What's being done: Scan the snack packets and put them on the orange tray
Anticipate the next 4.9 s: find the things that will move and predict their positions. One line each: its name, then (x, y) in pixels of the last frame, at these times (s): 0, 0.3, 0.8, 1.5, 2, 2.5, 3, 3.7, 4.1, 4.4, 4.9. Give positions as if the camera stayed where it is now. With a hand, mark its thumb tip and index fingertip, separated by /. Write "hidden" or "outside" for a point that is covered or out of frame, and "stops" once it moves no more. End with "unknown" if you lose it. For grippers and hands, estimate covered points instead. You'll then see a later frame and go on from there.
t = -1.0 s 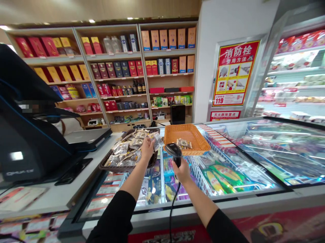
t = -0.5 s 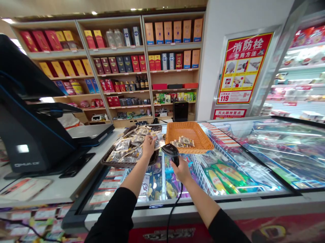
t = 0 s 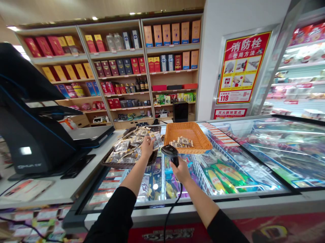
black barcode scanner: (171, 153) (170, 153) (190, 147) (174, 150) (167, 153) (165, 154) (192, 147) (178, 148) (181, 149) (180, 149) (171, 153)
clear snack packet: (156, 140) (156, 140) (175, 136) hidden hidden hidden hidden hidden hidden hidden hidden
clear snack packet: hidden hidden hidden (141, 149) (151, 140) (151, 141) (178, 141) hidden hidden hidden hidden
clear snack packet: hidden hidden hidden hidden hidden hidden hidden (123, 146) (123, 147) (132, 135) (154, 140)
left hand: (154, 139)/(151, 141) (154, 139)/(151, 140) (170, 139)/(174, 134) (145, 154)/(140, 149) (151, 140)/(148, 144) (151, 140)/(150, 140) (171, 140)/(174, 134) (139, 152)/(134, 149) (126, 149)/(122, 148) (130, 139)/(130, 140) (157, 143)/(155, 142)
right hand: (171, 162)/(171, 161) (171, 162)/(171, 162) (185, 152)/(185, 155) (172, 158)/(173, 161) (168, 163)/(168, 161) (165, 165)/(166, 162) (186, 152)/(187, 156) (175, 156)/(177, 159) (177, 157)/(179, 159) (176, 157)/(178, 158) (172, 162)/(173, 160)

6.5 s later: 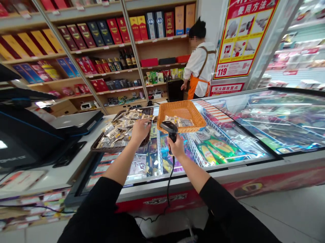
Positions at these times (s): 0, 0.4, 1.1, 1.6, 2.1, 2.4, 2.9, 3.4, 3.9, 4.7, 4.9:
black barcode scanner: (170, 128) (159, 137) (162, 135) (167, 131) (168, 129) (169, 129) (168, 129) (192, 126) (169, 130) (164, 134) (162, 135)
clear snack packet: hidden (111, 133) (122, 117) (151, 119) (156, 121) (157, 121) (156, 121) (176, 118) hidden hidden hidden
left hand: (149, 125)/(150, 122) (122, 136)/(109, 136) (119, 116)/(121, 119) (152, 122)/(150, 121) (153, 125)/(151, 124) (154, 126)/(152, 125) (154, 125)/(152, 125) (172, 121)/(174, 120) (141, 129)/(140, 126) (138, 118)/(137, 124) (144, 121)/(140, 128)
right hand: (168, 137)/(169, 137) (158, 145)/(161, 145) (161, 143)/(164, 143) (165, 140)/(167, 141) (166, 138)/(168, 140) (166, 138)/(168, 140) (165, 139)/(167, 140) (186, 130)/(188, 133) (166, 137)/(169, 139) (163, 143)/(165, 143) (162, 144)/(163, 143)

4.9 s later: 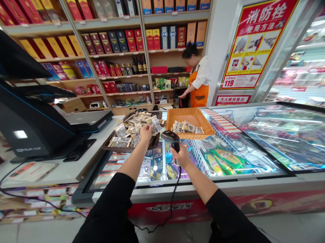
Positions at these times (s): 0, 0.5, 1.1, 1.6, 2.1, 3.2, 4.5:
black barcode scanner: (171, 138) (170, 138) (200, 131) (175, 135) (174, 135) (201, 132) (181, 134)
clear snack packet: (155, 125) (155, 125) (188, 126) hidden hidden hidden hidden
clear snack packet: hidden hidden hidden (144, 128) (142, 123) (178, 117) hidden
left hand: (154, 124)/(150, 129) (155, 125)/(153, 129) (190, 124)/(190, 118) (147, 129)/(144, 124) (144, 124)/(144, 127) (170, 120)/(175, 112) unknown
right hand: (171, 148)/(172, 146) (170, 148)/(170, 146) (194, 136)/(194, 140) (173, 142)/(175, 144) (172, 146)/(173, 145) (195, 136)/(196, 139) (178, 140)/(179, 142)

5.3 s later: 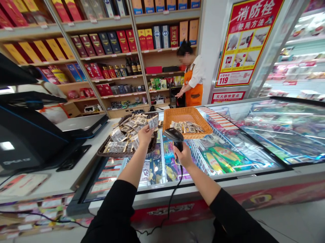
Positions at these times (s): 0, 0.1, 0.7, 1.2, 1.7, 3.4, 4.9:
black barcode scanner: (175, 136) (176, 135) (176, 136) (178, 135) (202, 133) (169, 139) (181, 135)
clear snack packet: (153, 124) (155, 125) (158, 126) (158, 124) (189, 127) hidden hidden
left hand: (154, 129)/(154, 125) (154, 129)/(156, 126) (156, 130)/(158, 125) (155, 129)/(157, 124) (192, 128)/(191, 125) (152, 127)/(149, 122) (148, 132)/(145, 130)
right hand: (173, 146)/(175, 148) (174, 146)/(175, 149) (173, 147)/(174, 149) (176, 145)/(177, 147) (196, 136)/(197, 140) (170, 147)/(171, 147) (178, 141)/(179, 145)

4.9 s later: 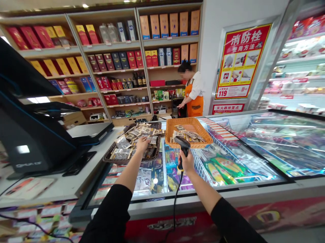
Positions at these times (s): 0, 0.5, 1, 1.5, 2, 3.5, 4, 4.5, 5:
black barcode scanner: (183, 144) (172, 147) (168, 149) (188, 142) (180, 142) (178, 145) (178, 145) (174, 147) (166, 152)
clear snack packet: (148, 139) (152, 135) (154, 135) (156, 129) hidden hidden hidden hidden hidden
left hand: (152, 140)/(149, 138) (150, 138)/(149, 133) (154, 139)/(152, 135) (154, 133)/(156, 128) (161, 136)/(162, 135) (156, 142)/(156, 144) (153, 143)/(150, 137) (149, 138)/(146, 138) (149, 139)/(146, 136)
right hand: (180, 149)/(181, 153) (172, 157)/(173, 157) (169, 159)/(170, 159) (184, 148)/(185, 151) (178, 148)/(179, 151) (176, 151)/(178, 154) (176, 151)/(178, 154) (173, 156)/(175, 157) (167, 162)/(167, 161)

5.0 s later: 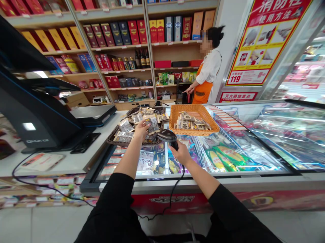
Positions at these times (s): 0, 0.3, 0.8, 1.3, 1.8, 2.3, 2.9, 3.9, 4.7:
black barcode scanner: (169, 137) (169, 137) (206, 129) (180, 131) (181, 132) (174, 134) (199, 129) (193, 130) (168, 136)
clear snack packet: (152, 124) (152, 124) (188, 119) hidden hidden hidden hidden hidden hidden
clear snack packet: hidden hidden hidden hidden (160, 121) (161, 125) (183, 121) hidden hidden
left hand: (152, 124)/(148, 120) (152, 123)/(148, 120) (189, 123)/(192, 121) (155, 129)/(151, 125) (156, 123)/(157, 121) (157, 129)/(159, 124) (172, 123)/(177, 120) (151, 120)/(151, 115) (154, 121)/(152, 125)
right hand: (169, 147)/(169, 146) (169, 146)/(170, 147) (201, 132)/(200, 136) (180, 136)/(181, 139) (178, 139)/(180, 141) (173, 142)/(174, 144) (192, 135)/(192, 138) (189, 135)/(189, 139) (169, 145)/(170, 143)

